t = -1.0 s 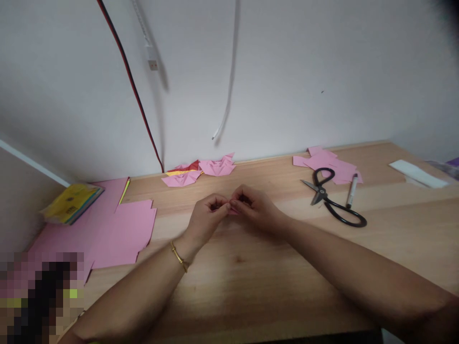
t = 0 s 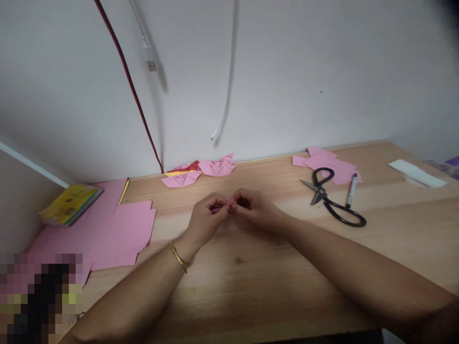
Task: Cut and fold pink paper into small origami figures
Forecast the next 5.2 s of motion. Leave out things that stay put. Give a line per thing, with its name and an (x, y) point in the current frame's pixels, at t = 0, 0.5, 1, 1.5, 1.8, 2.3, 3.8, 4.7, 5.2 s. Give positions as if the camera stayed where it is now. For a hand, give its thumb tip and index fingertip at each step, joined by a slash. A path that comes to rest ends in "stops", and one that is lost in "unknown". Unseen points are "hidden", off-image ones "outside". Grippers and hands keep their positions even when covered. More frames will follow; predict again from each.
left hand: (231, 206)/(230, 209) (232, 206)/(231, 209) (226, 198)/(229, 200) (232, 203)/(232, 210) (230, 204)/(230, 206) (228, 205)/(231, 207) (233, 209)/(231, 215) (232, 205)/(230, 212) (230, 203)/(228, 211)

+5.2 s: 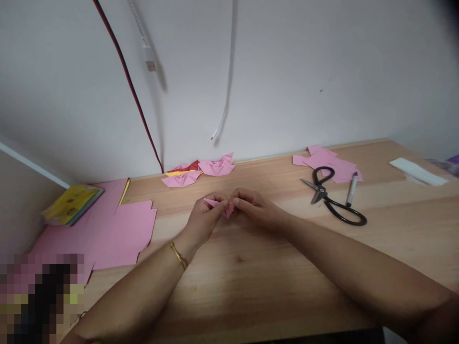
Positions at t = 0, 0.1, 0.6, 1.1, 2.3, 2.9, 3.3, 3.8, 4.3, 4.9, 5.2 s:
small folded pink paper piece: (227, 208) (226, 210) (226, 209) (220, 202) (221, 201) (227, 197) (229, 197) (230, 198) (231, 203) (230, 206) (231, 207)
left hand: (230, 202)/(228, 210) (231, 203)/(229, 212) (231, 202)/(229, 208) (231, 203)/(228, 205) (230, 203)/(227, 206) (234, 203)/(233, 203) stops
right hand: (233, 202)/(231, 211) (231, 206)/(232, 211) (232, 204)/(234, 209) (231, 204)/(233, 206) (230, 205)/(234, 208) (232, 200)/(235, 200) (232, 201)/(234, 201) (233, 200)/(234, 204) (232, 202)/(233, 200) (235, 205)/(237, 209) (232, 205)/(233, 200)

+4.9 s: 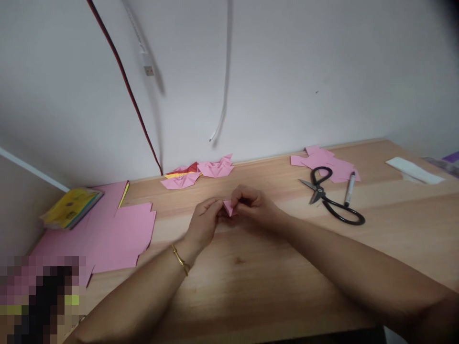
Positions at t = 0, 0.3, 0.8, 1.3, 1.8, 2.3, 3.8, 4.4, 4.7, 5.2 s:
left hand: (225, 201)/(231, 207) (230, 203)/(232, 207) (230, 203)/(232, 210) (227, 200)/(225, 205) (236, 210)/(234, 205) (231, 205)/(230, 208) (232, 205)/(233, 205) (229, 202)/(231, 207) stops
right hand: (234, 206)/(236, 210) (231, 207)/(232, 201) (232, 202)/(236, 207) (237, 199)/(241, 203) (237, 196)/(242, 202) (237, 197)/(241, 203) (232, 203)/(236, 209) (232, 203)/(236, 208) (232, 204)/(236, 210) (233, 199)/(238, 207)

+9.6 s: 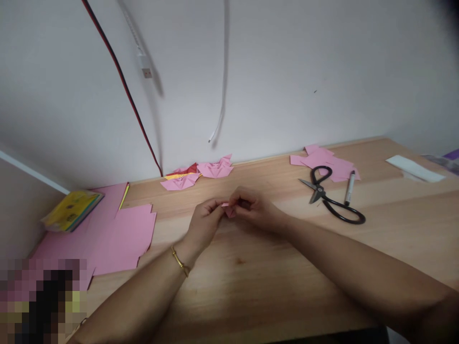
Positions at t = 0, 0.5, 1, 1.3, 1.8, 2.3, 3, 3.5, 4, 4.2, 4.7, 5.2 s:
small folded pink paper piece: (229, 210) (230, 210) (231, 211) (231, 211) (230, 207) (232, 215) (232, 206) stops
right hand: (234, 209)/(233, 212) (232, 207)/(233, 207) (231, 207)/(233, 208) (231, 209)/(235, 210) (236, 191)/(234, 200) (232, 207)/(235, 214) (232, 204)/(235, 205) (233, 204)/(237, 205) (236, 199)/(239, 201) (236, 199)/(238, 200) (236, 202)/(237, 204) (233, 202)/(238, 204)

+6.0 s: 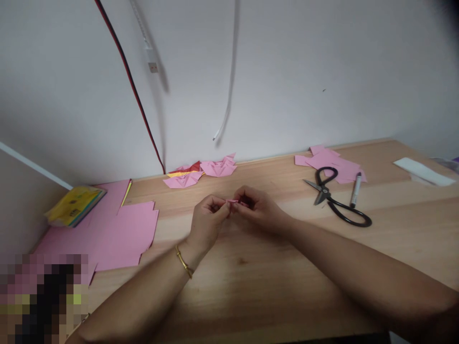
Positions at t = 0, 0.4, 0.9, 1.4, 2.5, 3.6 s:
small folded pink paper piece: (233, 204) (232, 204) (234, 206) (235, 209) (236, 216) (237, 198)
left hand: (231, 204)/(228, 209) (234, 204)/(230, 210) (234, 204)/(234, 206) (230, 203)/(227, 206) (235, 206)/(232, 213) (234, 203)/(234, 192)
right hand: (234, 205)/(236, 206) (235, 203)/(238, 206) (237, 205)/(239, 208) (238, 194)/(233, 200) (236, 206)/(240, 213) (244, 188)/(237, 187)

